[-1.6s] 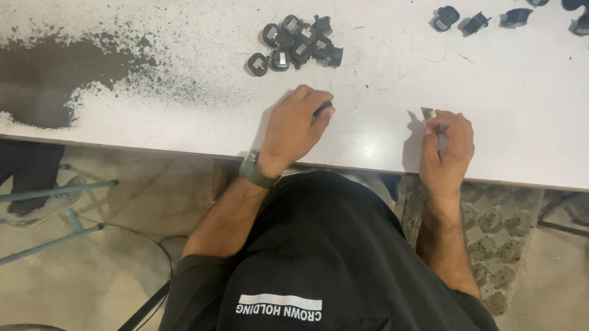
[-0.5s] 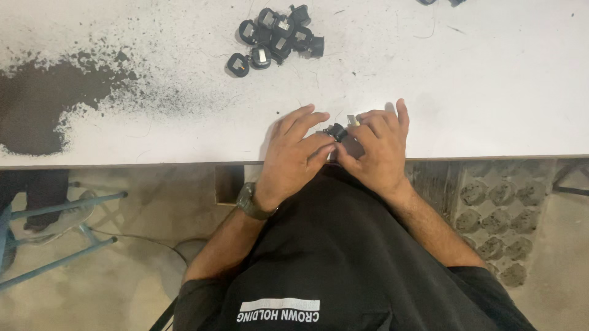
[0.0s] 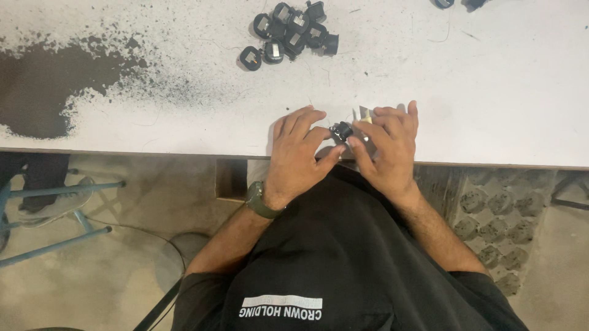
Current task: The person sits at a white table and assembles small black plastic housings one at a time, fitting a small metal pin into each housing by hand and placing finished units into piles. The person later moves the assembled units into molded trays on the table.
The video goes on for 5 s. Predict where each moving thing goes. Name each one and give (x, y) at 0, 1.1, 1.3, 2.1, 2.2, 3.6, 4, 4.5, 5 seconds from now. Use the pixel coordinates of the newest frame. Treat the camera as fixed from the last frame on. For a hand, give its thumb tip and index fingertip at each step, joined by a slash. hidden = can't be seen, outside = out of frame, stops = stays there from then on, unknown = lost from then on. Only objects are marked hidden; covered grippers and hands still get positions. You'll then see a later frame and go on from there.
small blade with taped handle: (365, 115) (355, 154) (354, 153) (349, 148) (342, 152) (364, 109) (356, 115) (359, 119) (359, 121)
left hand: (338, 150)/(329, 136) (333, 144)/(333, 137) (332, 147)/(333, 142) (331, 144)/(330, 140) (330, 144)/(328, 141) (331, 145)/(319, 121) (322, 139)/(323, 130) (331, 149)/(331, 142) (328, 143)/(327, 134)
right hand: (354, 139)/(357, 127) (348, 151)/(351, 146) (348, 150)/(352, 145) (349, 155)/(355, 152) (347, 157)/(351, 154) (352, 142)/(355, 119) (344, 144)/(351, 125) (345, 146)/(354, 129) (345, 150)/(352, 132)

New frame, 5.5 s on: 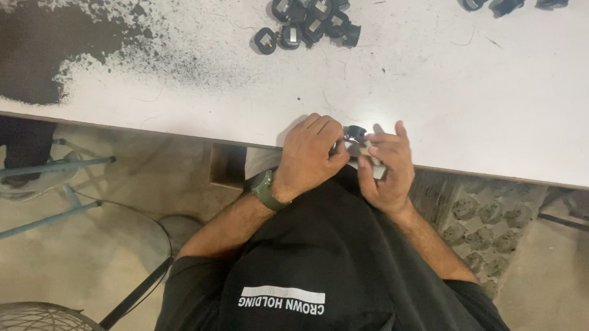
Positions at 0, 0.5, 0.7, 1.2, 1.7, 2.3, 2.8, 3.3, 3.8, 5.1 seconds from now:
black plastic housing: (354, 134) (355, 135) (354, 135) (397, 105) outside stops
small blade with taped handle: (364, 150) (364, 158) (362, 158) (399, 130) (421, 109) stops
dark blue cloth: hidden hidden hidden hidden hidden hidden (382, 195) (379, 178) (391, 195) (391, 198)
left hand: (341, 143)/(334, 138) (342, 145)/(336, 141) (341, 144)/(336, 142) (338, 142)/(336, 139) (278, 95)/(274, 89) (299, 185)/(308, 158) (379, 212)/(380, 187) (349, 163)/(331, 167) (360, 191)/(360, 151) (344, 182)/(344, 179)
right hand: (361, 153)/(371, 149) (358, 154)/(362, 150) (356, 153)/(359, 150) (387, 121)/(394, 115) (423, 120)/(436, 106) (397, 173)/(407, 166) (413, 207)/(409, 206) (371, 157)/(368, 160) (395, 175)/(380, 154) (345, 187)/(350, 174)

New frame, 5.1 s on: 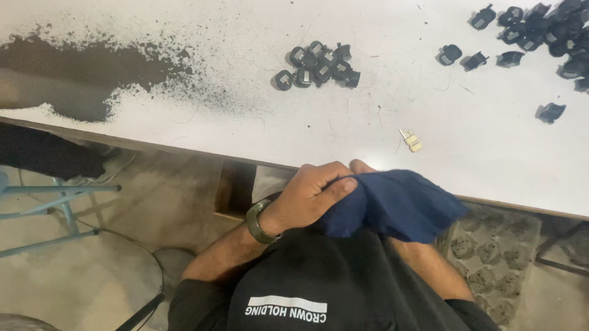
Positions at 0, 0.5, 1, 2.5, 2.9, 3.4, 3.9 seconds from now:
dark blue cloth: (391, 204) (387, 167) (401, 176) (373, 195) (374, 149) (383, 153) (399, 179)
left hand: (352, 183)/(351, 186) (360, 179)/(359, 163) (371, 198)/(392, 163) (377, 166)/(351, 172) (367, 167)/(362, 156) (367, 186)/(376, 164) (365, 200)/(361, 186)
right hand: (350, 199)/(355, 188) (345, 184)/(360, 145) (364, 181)/(373, 154) (368, 240)/(335, 191) (381, 183)/(353, 179) (385, 148)/(363, 154) (381, 191)/(378, 180)

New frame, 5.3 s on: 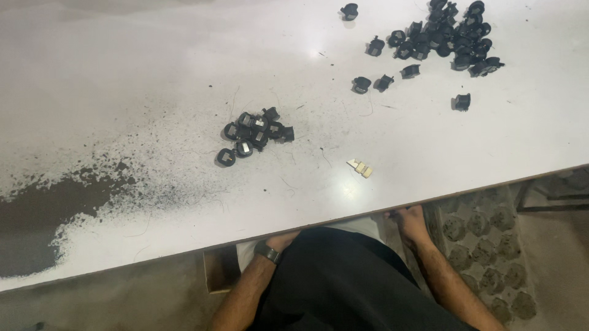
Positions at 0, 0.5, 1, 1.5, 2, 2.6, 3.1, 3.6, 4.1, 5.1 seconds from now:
black plastic housing: (287, 134) (287, 134) (287, 134) (287, 134) (308, 168) (320, 203) stops
small blade with taped handle: (361, 168) (361, 168) (357, 167) (372, 165) (368, 165) (328, 187) (334, 189) (331, 182) (332, 188) (332, 215)
left hand: (311, 206)/(310, 194) (297, 242)/(293, 236) (319, 212)/(306, 179) (278, 214)/(281, 192) (301, 178)/(306, 162) (314, 213)/(315, 197) (305, 218)/(304, 212) (313, 215)/(307, 203) (317, 209)/(314, 203) (313, 215)/(309, 208)
right hand: (388, 197)/(380, 202) (396, 236)/(404, 248) (354, 178)/(362, 165) (367, 169)/(375, 162) (376, 173)/(379, 166) (325, 215)/(324, 195) (326, 213)/(335, 200) (321, 211)/(327, 192) (322, 213)/(328, 197) (329, 218)/(333, 214)

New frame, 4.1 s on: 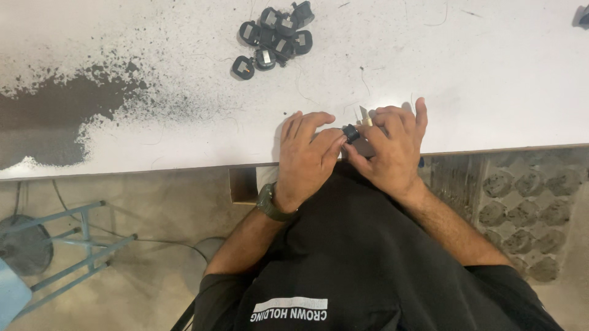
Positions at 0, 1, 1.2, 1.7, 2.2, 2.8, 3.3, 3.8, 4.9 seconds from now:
black plastic housing: (351, 133) (347, 131) (346, 131) (347, 133) (347, 132) (344, 134) (342, 139) stops
small blade with taped handle: (365, 118) (362, 149) (363, 150) (354, 152) (361, 153) (364, 148) (357, 149) (361, 149) (363, 151)
left hand: (342, 140)/(339, 132) (337, 147)/(332, 138) (336, 147)/(334, 138) (342, 147)/(341, 142) (336, 146)/(334, 138) (333, 146)/(331, 139) (329, 147)/(333, 138) (330, 152)/(332, 145) (327, 154)/(328, 151)
right hand: (348, 146)/(359, 128) (355, 153)/(360, 148) (355, 152)/(360, 148) (355, 152)/(357, 148) (357, 151)/(361, 151) (353, 152)/(354, 153) (351, 158)/(349, 158) (352, 161)/(352, 155) (351, 160)/(347, 159)

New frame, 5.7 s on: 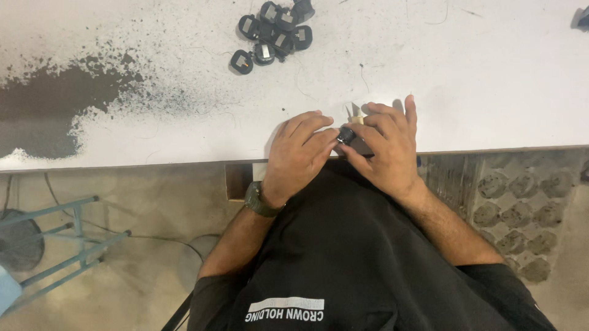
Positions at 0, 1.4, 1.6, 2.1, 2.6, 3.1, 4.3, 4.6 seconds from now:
black plastic housing: (346, 135) (343, 140) (344, 141) (339, 143) (343, 136) (346, 137) (450, 8) (450, 8)
black plastic housing: (241, 62) (241, 62) (241, 62) (241, 62) (241, 62) (241, 62) (241, 62) (290, 100)
small blade with taped handle: (356, 115) (353, 120) (350, 122) (349, 123) (363, 132) (354, 160) (399, 101) (378, 105)
left hand: (333, 144)/(336, 130) (332, 150)/(334, 147) (336, 151)/(337, 146) (328, 146)/(325, 144) (329, 147)/(322, 143) (330, 147)/(322, 143) (241, 80)/(226, 47) (298, 112)/(288, 94)
right hand: (344, 147)/(350, 126) (342, 153)/(349, 133) (342, 156)/(347, 135) (341, 156)/(346, 135) (357, 147)/(360, 143) (350, 156)/(352, 153) (403, 110)/(404, 104) (388, 122)/(376, 116)

